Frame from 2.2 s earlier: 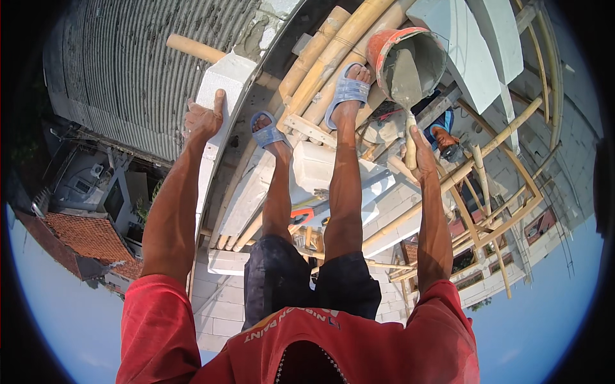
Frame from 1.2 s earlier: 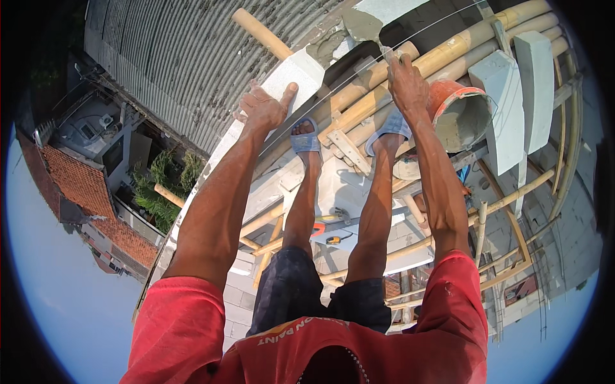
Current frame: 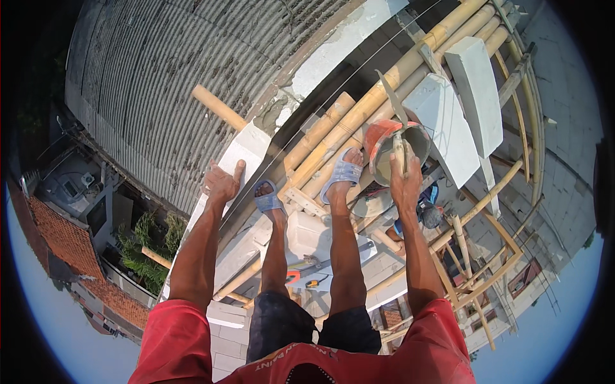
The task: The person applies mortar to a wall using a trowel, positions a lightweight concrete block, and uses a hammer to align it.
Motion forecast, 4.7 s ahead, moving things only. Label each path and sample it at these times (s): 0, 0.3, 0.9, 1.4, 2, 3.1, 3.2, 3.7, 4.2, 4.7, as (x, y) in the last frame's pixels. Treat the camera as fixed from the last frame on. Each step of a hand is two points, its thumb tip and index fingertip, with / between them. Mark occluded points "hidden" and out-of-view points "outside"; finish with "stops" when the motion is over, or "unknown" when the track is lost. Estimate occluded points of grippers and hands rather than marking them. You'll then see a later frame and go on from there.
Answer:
wooden-handled trowel: (400, 117) (406, 179) (396, 185) (381, 140) (365, 35) (412, 155) (415, 178) (386, 170) (378, 191) (343, 89)
right hand: (396, 155)/(406, 142) (403, 196)/(406, 194) (400, 210)/(392, 208) (392, 171)/(382, 167) (385, 63)/(378, 50) (398, 184)/(406, 176) (404, 202)/(408, 197) (385, 179)/(386, 184) (376, 218)/(368, 210) (336, 109)/(336, 106)

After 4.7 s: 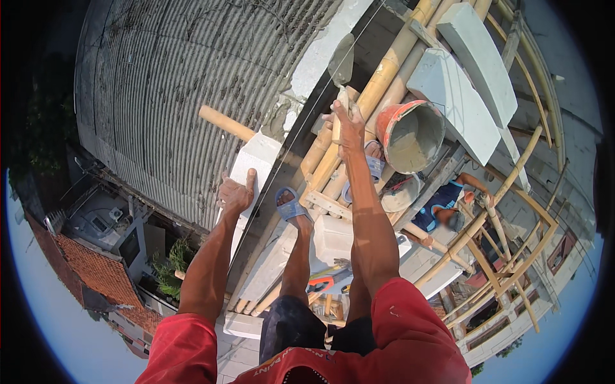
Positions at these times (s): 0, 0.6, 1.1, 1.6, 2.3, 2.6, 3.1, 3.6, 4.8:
wooden-handled trowel: (341, 82) (351, 31) (342, 49) (334, 73) (412, 151) (411, 166) (415, 174) (403, 167) (318, 90)
right hand: (338, 102)/(339, 100) (355, 39)/(349, 45) (348, 61)/(339, 67) (343, 90)/(334, 95) (411, 165)/(421, 163) (406, 188)/(413, 184) (404, 198)/(405, 196) (388, 186)/(394, 189) (318, 97)/(314, 100)

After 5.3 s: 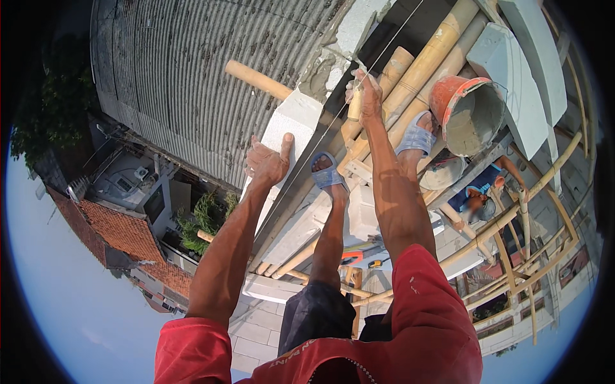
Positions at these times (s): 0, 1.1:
wooden-handled trowel: (354, 65) (394, 52)
right hand: (358, 70)/(351, 73) (377, 75)/(376, 72)

